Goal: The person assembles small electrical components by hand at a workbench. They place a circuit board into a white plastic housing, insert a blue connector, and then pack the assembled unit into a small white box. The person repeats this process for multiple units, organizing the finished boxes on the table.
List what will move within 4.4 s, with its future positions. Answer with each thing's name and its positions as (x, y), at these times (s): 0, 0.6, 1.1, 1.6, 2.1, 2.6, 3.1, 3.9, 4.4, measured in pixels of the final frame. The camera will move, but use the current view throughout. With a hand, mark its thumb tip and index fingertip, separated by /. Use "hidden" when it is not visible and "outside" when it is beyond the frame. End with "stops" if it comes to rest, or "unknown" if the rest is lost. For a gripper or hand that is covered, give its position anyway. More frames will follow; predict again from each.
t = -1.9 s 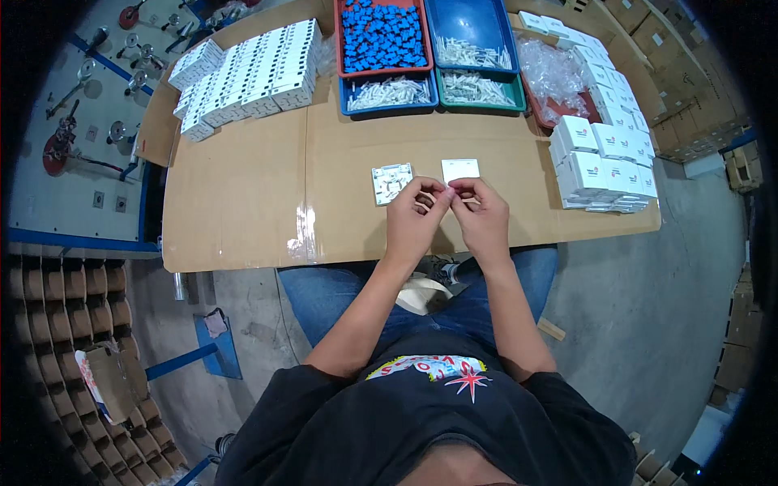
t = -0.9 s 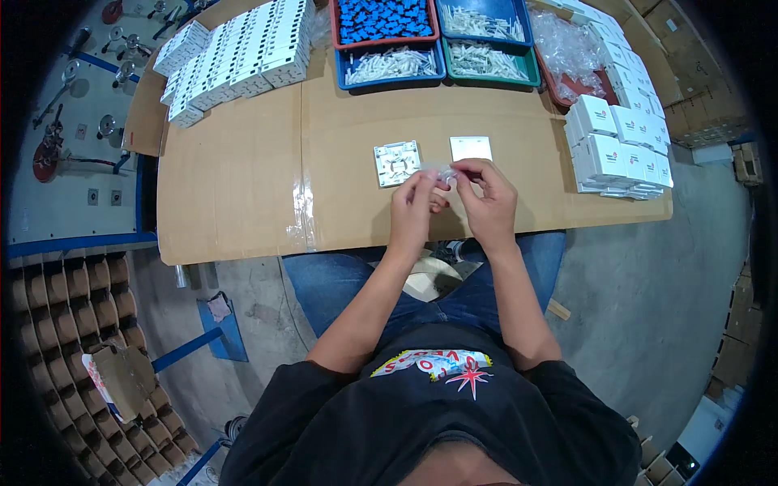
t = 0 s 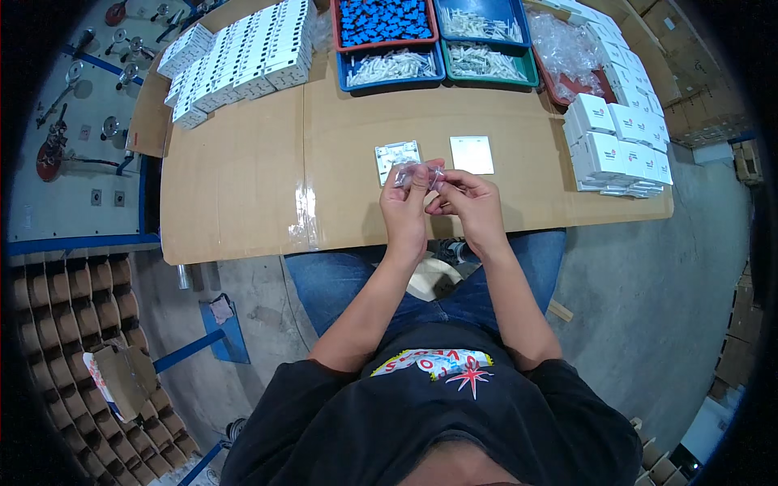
small clear plastic bag: (418, 177) (430, 176) (435, 176) (433, 191) (427, 187) (368, 164) (371, 173) (369, 172) (377, 174)
small white plastic part: hidden hidden hidden hidden hidden hidden hidden (496, 63) (397, 146)
left hand: (419, 166)/(425, 167) (421, 168)/(437, 168) (414, 167)/(436, 162) (442, 204)/(441, 173) (431, 194)/(426, 161) (373, 167)/(372, 151) (383, 175)/(370, 153) (384, 171)/(372, 153) (390, 173)/(378, 152)
right hand: (439, 184)/(433, 176) (451, 179)/(443, 181) (453, 181)/(446, 183) (446, 186)/(448, 187) (463, 170)/(456, 168) (487, 127)/(483, 125) (481, 71)/(484, 70) (491, 60)/(491, 58) (399, 143)/(399, 140)

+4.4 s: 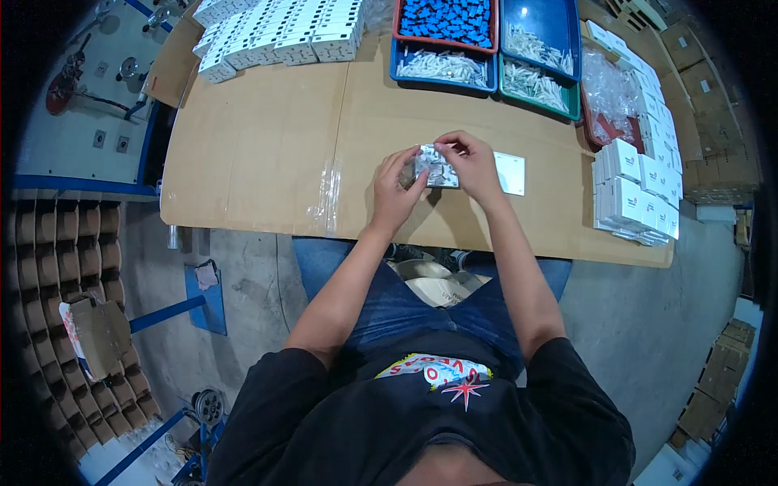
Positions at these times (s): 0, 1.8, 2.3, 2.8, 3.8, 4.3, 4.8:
small white plastic part: hidden (479, 74) (419, 150) (416, 149) hidden hidden hidden
right hand: (440, 146)/(440, 142) (471, 73)/(473, 72) (422, 154)/(425, 148) (421, 148)/(423, 145) (417, 147)/(416, 153) (416, 152)/(413, 153) (481, 103)/(479, 101)

